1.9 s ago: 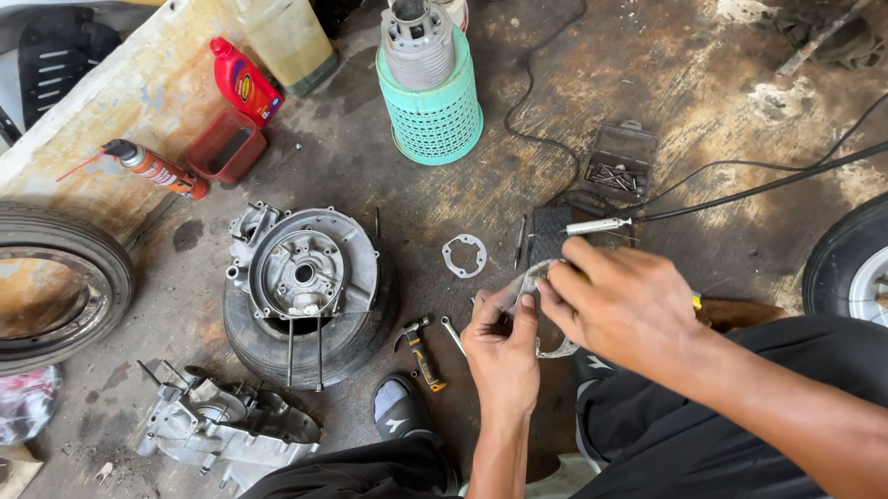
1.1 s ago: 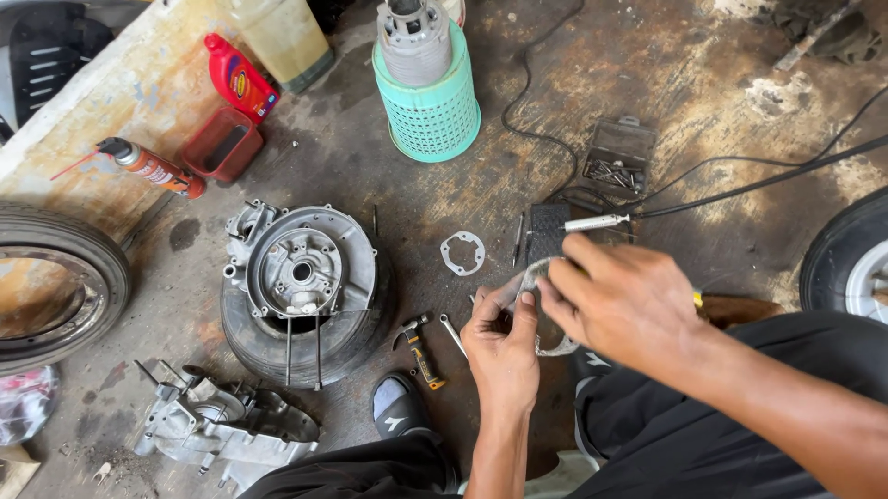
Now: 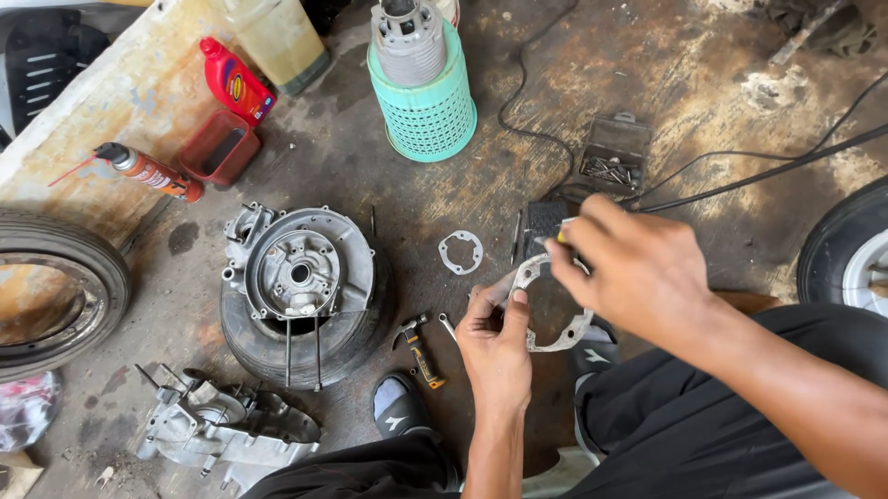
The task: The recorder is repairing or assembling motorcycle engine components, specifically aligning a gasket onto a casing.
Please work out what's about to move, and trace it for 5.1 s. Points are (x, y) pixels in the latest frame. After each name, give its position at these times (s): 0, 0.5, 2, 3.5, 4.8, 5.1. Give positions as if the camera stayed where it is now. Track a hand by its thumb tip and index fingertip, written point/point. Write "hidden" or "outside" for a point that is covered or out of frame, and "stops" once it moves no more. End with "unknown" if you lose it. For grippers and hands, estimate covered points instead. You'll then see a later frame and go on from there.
large grey metal ring gasket: (549, 302) (549, 282) (547, 313) (542, 284) (540, 281) (541, 277)
yellow and black utility knife: (572, 237) (598, 232) (588, 256) hidden (614, 278) (617, 274)
left hand: (523, 301)/(529, 279) (514, 282)/(515, 268) (525, 286)/(530, 288) (526, 288)/(528, 269) (526, 293)/(528, 271) (533, 295)/(529, 276)
right hand: (559, 235)/(586, 241) (570, 250)/(567, 235) (559, 276)/(556, 251) (543, 264)/(559, 258) stops

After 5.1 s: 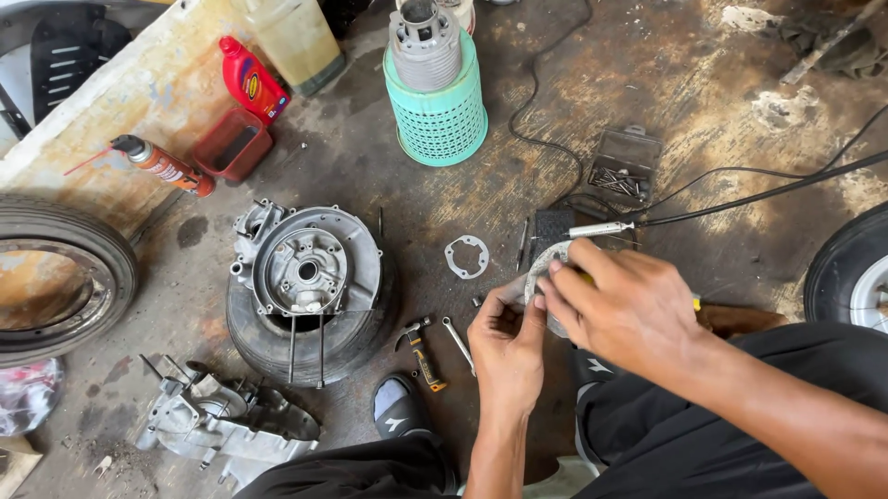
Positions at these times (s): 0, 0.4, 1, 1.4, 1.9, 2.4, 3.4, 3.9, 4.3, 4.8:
right hand: (556, 273)/(566, 270) (553, 282)/(563, 275) (551, 289)/(552, 274) (550, 291)/(555, 279) (555, 292)/(560, 278) (559, 285)/(568, 277) (551, 292)/(559, 282) (555, 286)/(563, 278) (553, 302)/(557, 284) (557, 288)/(566, 283)

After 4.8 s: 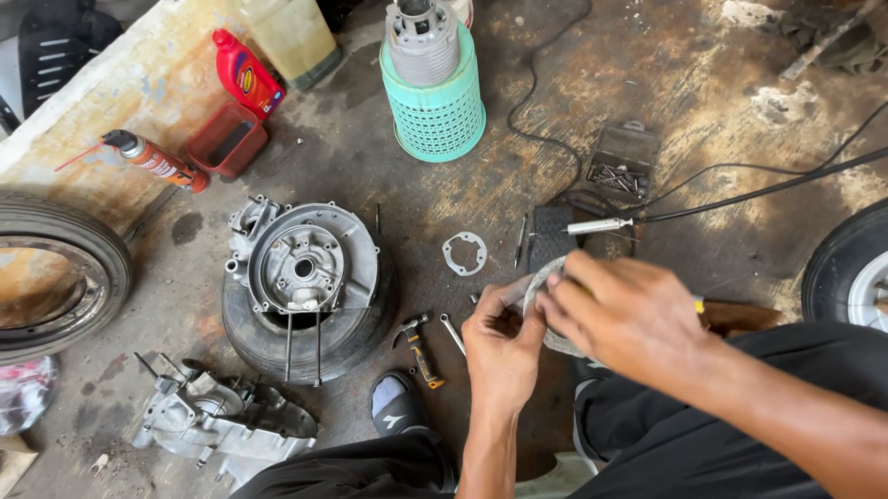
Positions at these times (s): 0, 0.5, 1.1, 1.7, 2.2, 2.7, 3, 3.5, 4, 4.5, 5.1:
right hand: (554, 289)/(563, 283) (558, 273)/(573, 268) (565, 265)/(576, 256) (551, 278)/(567, 272) (548, 275)/(566, 269) (552, 268)/(570, 266) (550, 273)/(568, 272) (547, 275)/(568, 275) (548, 281)/(560, 274) (543, 289)/(556, 280) (553, 271)/(568, 268)

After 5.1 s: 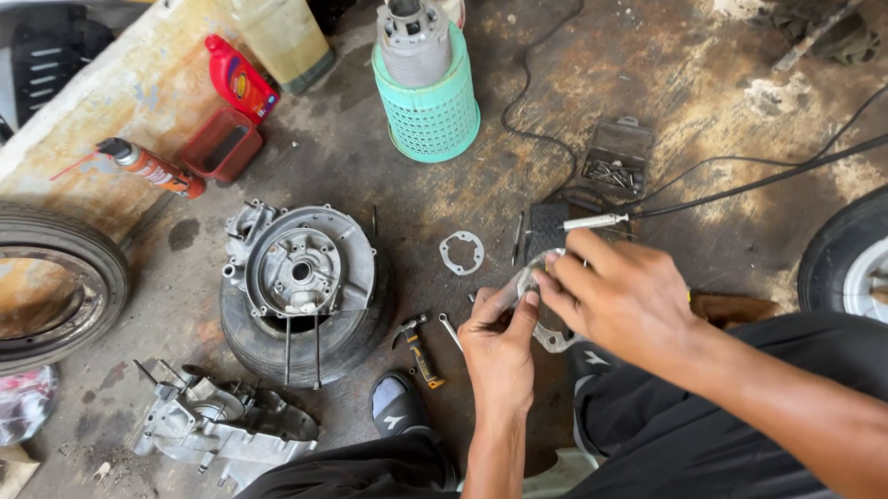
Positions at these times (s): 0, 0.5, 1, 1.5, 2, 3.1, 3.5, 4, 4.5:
right hand: (548, 268)/(564, 264) (553, 263)/(567, 262) (550, 266)/(567, 264) (547, 266)/(566, 268) (544, 279)/(563, 279) (551, 272)/(563, 262) (541, 285)/(556, 281) (552, 266)/(568, 262) (550, 269)/(567, 269)

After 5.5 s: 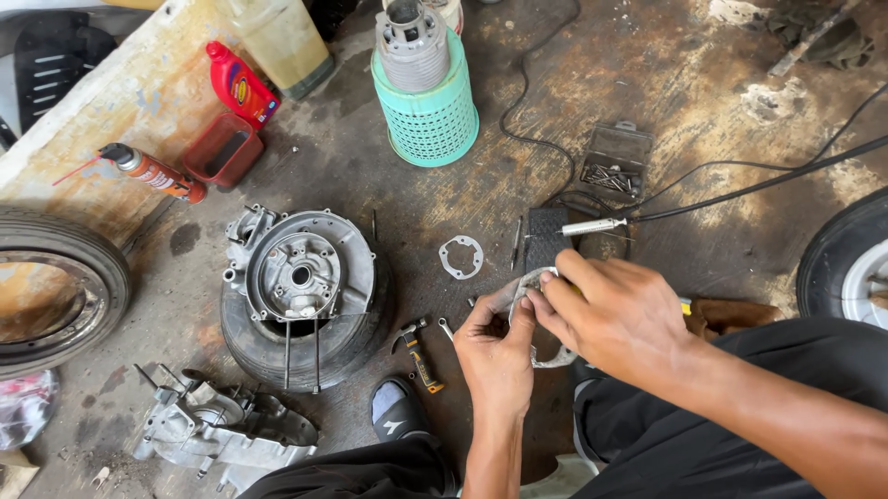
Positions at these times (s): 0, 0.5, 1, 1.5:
yellow and black utility knife: (617, 294) (617, 292) (624, 286) (581, 268)
right hand: (541, 292)/(553, 280) (542, 292)/(555, 282) (547, 277)/(564, 275) (557, 266)/(570, 264)

